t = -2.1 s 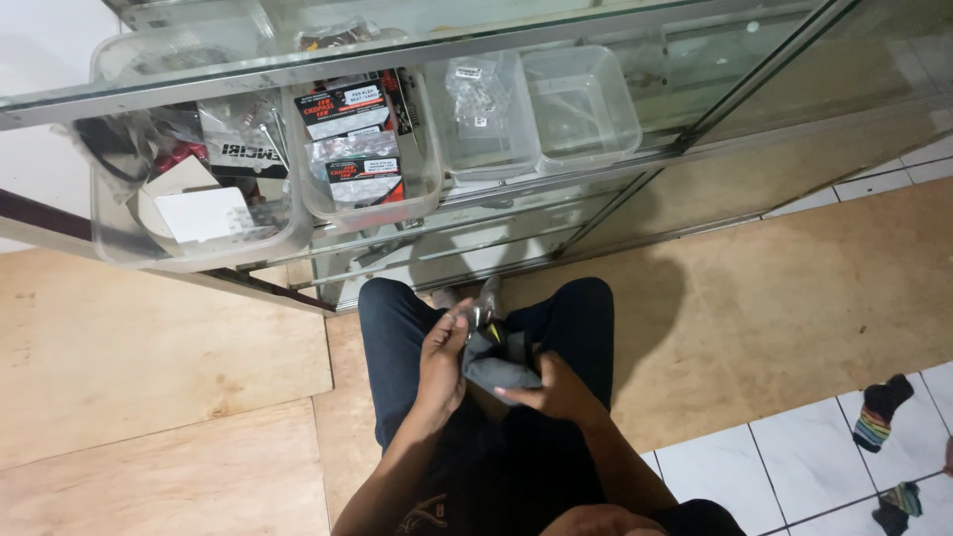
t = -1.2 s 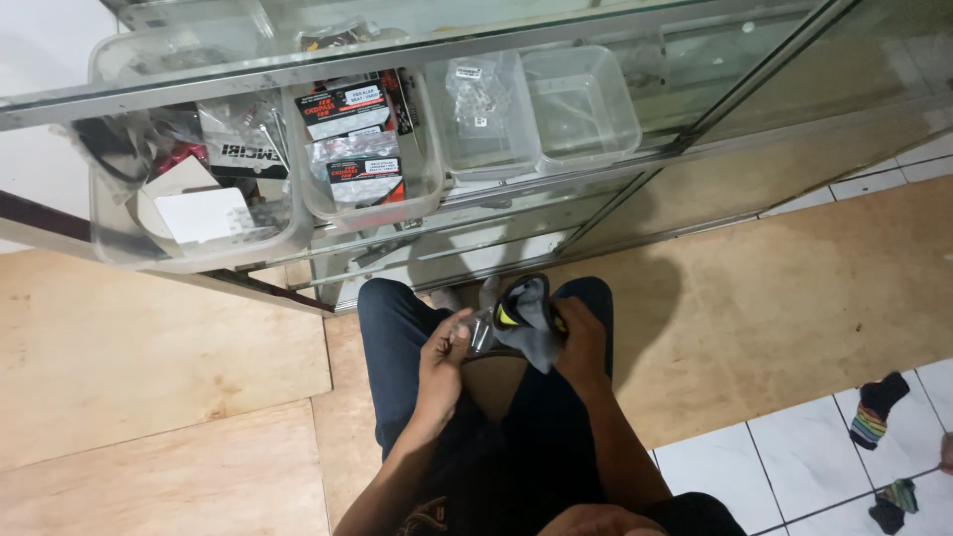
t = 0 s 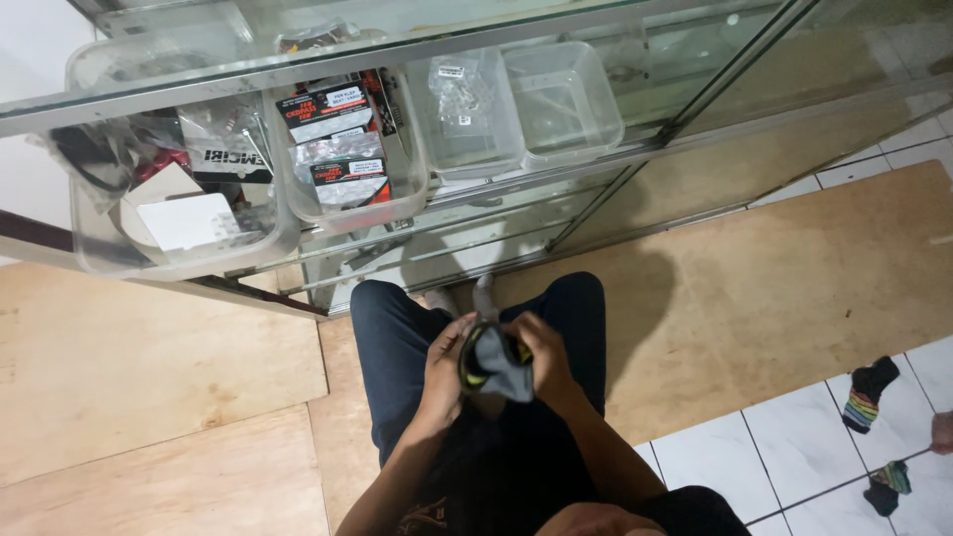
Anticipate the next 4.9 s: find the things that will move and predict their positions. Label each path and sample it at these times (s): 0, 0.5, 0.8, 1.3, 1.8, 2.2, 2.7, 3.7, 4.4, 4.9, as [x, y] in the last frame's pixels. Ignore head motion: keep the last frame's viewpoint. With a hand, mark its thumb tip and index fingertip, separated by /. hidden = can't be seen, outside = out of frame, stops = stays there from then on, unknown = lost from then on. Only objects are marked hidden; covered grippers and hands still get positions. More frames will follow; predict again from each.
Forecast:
gray and yellow cloth: [497, 362] [505, 352] [516, 346] [519, 352] [522, 348] [534, 334] [533, 331] [531, 352] [531, 329] [537, 321]
left hand: [466, 331]/[478, 318] [467, 334]/[477, 318] [475, 340]/[477, 319] [463, 332]/[481, 318] [466, 333]/[487, 322] [462, 336]/[483, 325] [463, 335]/[481, 321] [491, 350]/[486, 316] stops
right hand: [496, 358]/[506, 326] [508, 349]/[517, 323] [521, 337]/[525, 321] [539, 330]/[533, 338] [527, 347]/[527, 324] [535, 339]/[537, 323] [544, 335]/[545, 316] [555, 324]/[550, 329] [542, 332]/[548, 305] [546, 326]/[551, 307]

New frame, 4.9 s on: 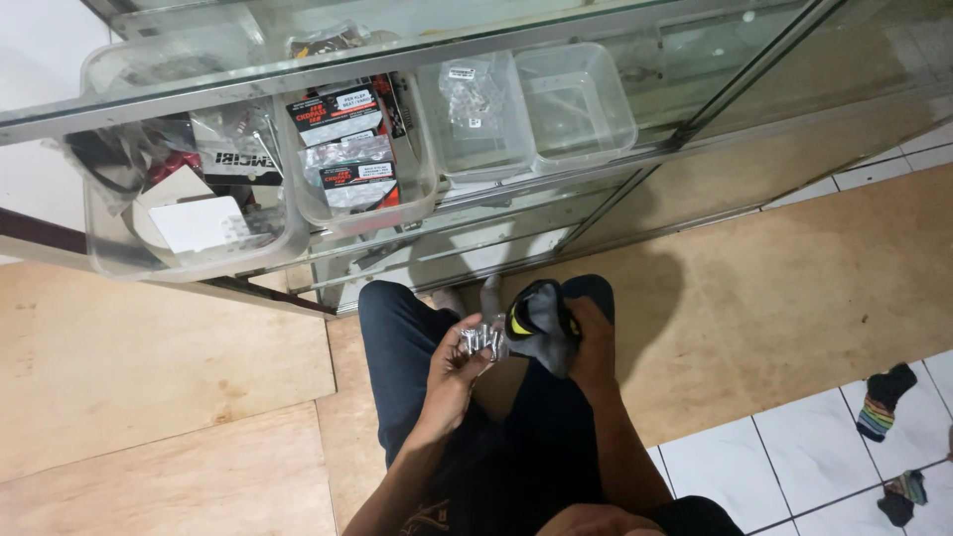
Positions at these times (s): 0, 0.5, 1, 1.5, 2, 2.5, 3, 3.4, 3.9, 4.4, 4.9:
gray and yellow cloth: [541, 325] [519, 364] [519, 355] [514, 367] [522, 359] [509, 313] [511, 305] stops
clear packet of metal bolts: [481, 339] [474, 346] [477, 353] [477, 356] [477, 359] [472, 306] [502, 121] [486, 142] stops
left hand: [490, 354]/[482, 316] [469, 342]/[474, 319] [467, 336]/[485, 320] [469, 337]/[487, 321] [480, 347]/[487, 325] [485, 308]/[496, 289] [487, 123]/[489, 107] [487, 131]/[480, 121] [466, 125]/[464, 112] [481, 132]/[472, 93] [485, 179]/[483, 113]
right hand: [550, 330]/[555, 310] [533, 358]/[529, 342] [530, 355]/[532, 327] [539, 350]/[525, 339] [544, 334]/[534, 329] [532, 309]/[528, 293] stops

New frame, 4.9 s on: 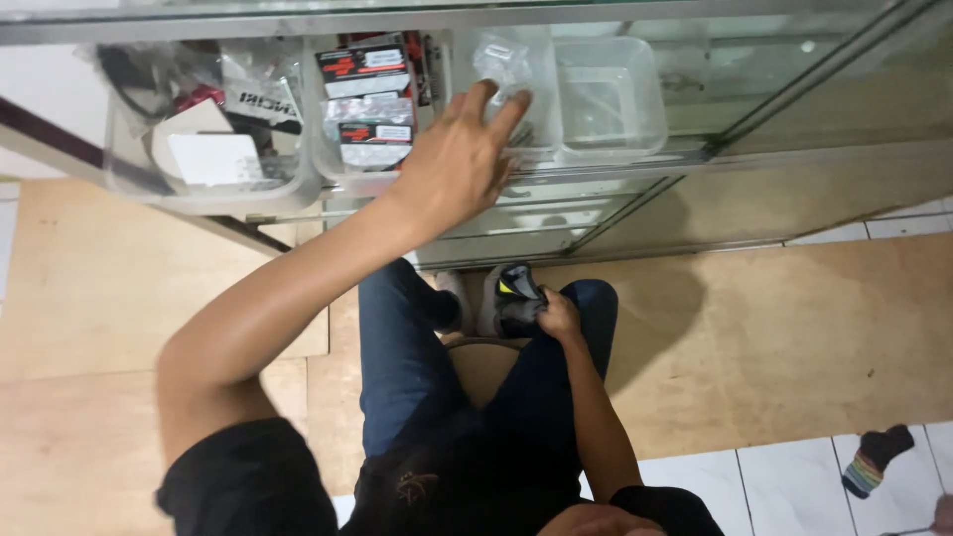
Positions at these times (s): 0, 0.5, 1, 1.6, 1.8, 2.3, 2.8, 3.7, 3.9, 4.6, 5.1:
gray and yellow cloth: [518, 298] [517, 301] [516, 300] [519, 301] [520, 303] [519, 302] [539, 311] [526, 364] [555, 339] stops
small clear packet of shiny pinkish parts: hidden hidden hidden hidden hidden [216, 174] [428, 313] [511, 316] [514, 334] stops
left hand: [504, 167]/[511, 99] [280, 95]/[231, 81] [254, 80]/[224, 65] [259, 106]/[252, 90] [245, 104]/[249, 84] [165, 157]/[178, 168] [425, 314]/[422, 305] [496, 320]/[517, 310] [498, 327]/[521, 314] stops
right hand: [538, 307]/[536, 288] [537, 312]/[535, 292] [534, 313]/[535, 291] [536, 316]/[538, 293] [536, 317]/[538, 294] [536, 314]/[538, 295] [546, 324]/[547, 307] [552, 354]/[552, 336] [570, 331]/[563, 319] [585, 324]/[582, 320] [565, 337]/[580, 311]

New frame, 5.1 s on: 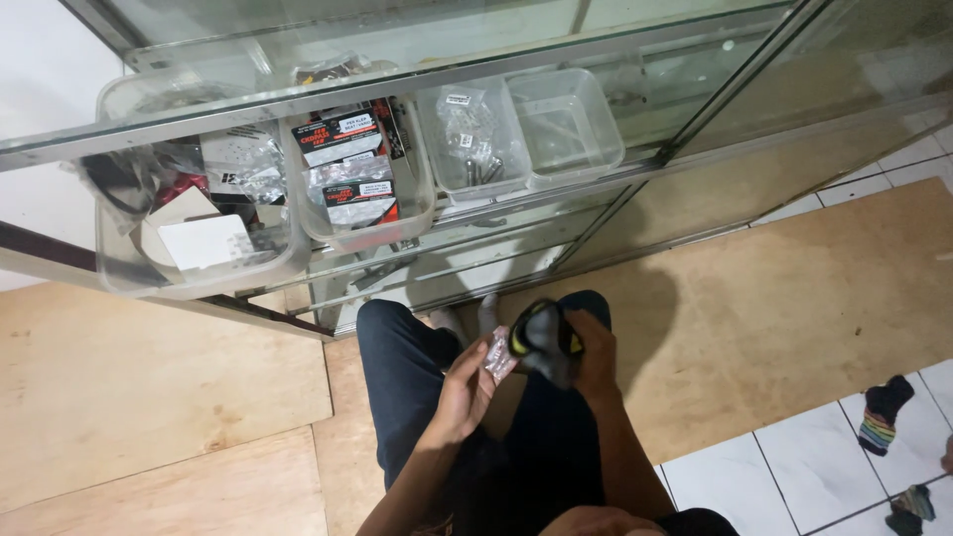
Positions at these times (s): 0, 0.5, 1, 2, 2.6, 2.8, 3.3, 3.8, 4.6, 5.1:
gray and yellow cloth: [545, 342] [558, 331] [557, 343] [536, 344] [547, 335] [548, 343] [535, 348] [541, 343] [535, 314] [512, 384]
left hand: [480, 344]/[501, 330] [488, 346]/[507, 327] [489, 346]/[509, 329] [474, 344]/[508, 327] [491, 353]/[502, 326] [489, 345]/[505, 322] [487, 343]/[505, 323] [482, 342]/[502, 324] [471, 349]/[492, 337] [475, 371]/[487, 362]
right hand: [553, 343]/[563, 315] [554, 334]/[567, 310] [558, 343]/[573, 325] [537, 358]/[545, 326] [557, 347]/[561, 319] [569, 333]/[563, 319] [557, 334]/[555, 315] [548, 332]/[559, 307] [584, 322]/[578, 297] [552, 439]/[599, 324]

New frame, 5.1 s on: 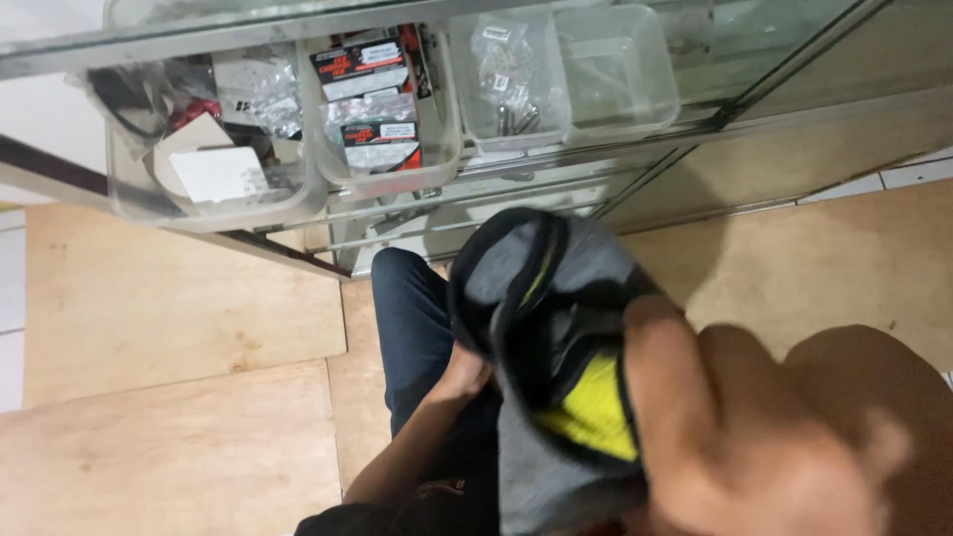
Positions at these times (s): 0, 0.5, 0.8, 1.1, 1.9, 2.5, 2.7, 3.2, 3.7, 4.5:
gray and yellow cloth: [554, 357] [519, 288] [353, 276] [498, 324] [554, 322] [532, 342] [547, 318] [541, 326] [532, 319] [529, 345]
left hand: [493, 327]/[506, 319] [502, 355]/[510, 342] [477, 336]/[491, 321] [467, 306]/[491, 297] [486, 302]/[511, 288] [489, 305]/[517, 292] [490, 306]/[516, 291] [486, 308]/[512, 292] [484, 304]/[507, 286] [498, 305]/[523, 289]
right hand: [594, 422]/[663, 303] [613, 364]/[638, 339] [445, 311]/[440, 235] [516, 334]/[517, 289] [556, 329]/[571, 300] [541, 340]/[549, 313] [556, 324]/[569, 297] [554, 322]/[561, 301] [543, 324]/[555, 293] [556, 333]/[557, 311]

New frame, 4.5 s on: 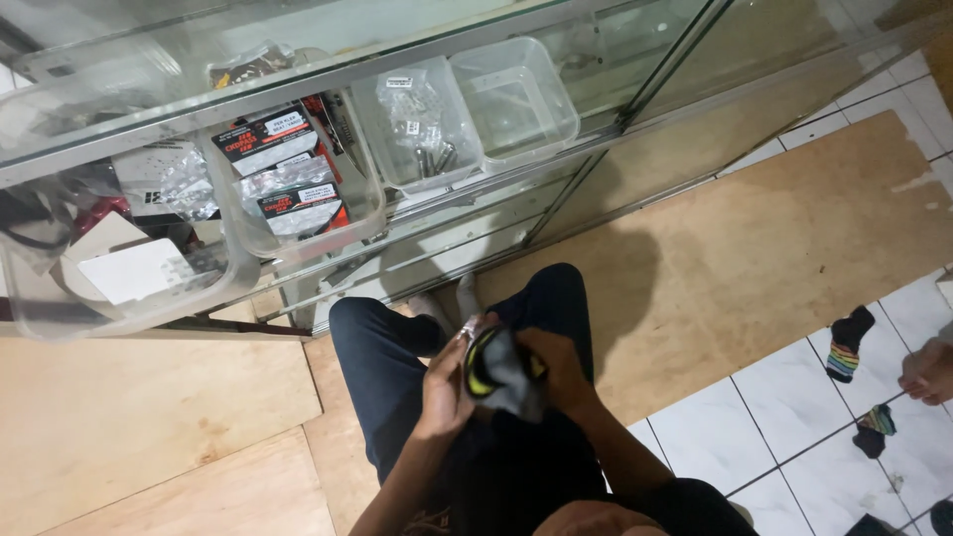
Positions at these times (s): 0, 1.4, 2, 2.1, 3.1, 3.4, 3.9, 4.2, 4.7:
gray and yellow cloth: [503, 371] [530, 343] [524, 353] [495, 389] [512, 367] [503, 366] [519, 345] [506, 369] [520, 344]
small clear packet of shiny pinkish parts: [471, 328] [481, 348] [476, 349] [476, 351] [471, 373] [474, 365] [481, 352] stops
left hand: [461, 340]/[484, 318] [463, 342]/[484, 329] [459, 347]/[477, 333] [484, 359]/[497, 331] [464, 351]/[481, 345] [464, 345]/[482, 330] [466, 353]/[482, 351] [471, 348]/[491, 336] [467, 350]/[485, 329]
right hand: [527, 353]/[523, 331] [537, 351]/[549, 319] [537, 360]/[540, 327] [515, 375]/[508, 349] [518, 377]/[518, 341] [517, 370]/[520, 334] [529, 360]/[536, 321] [521, 370]/[524, 332] [527, 356]/[534, 323]

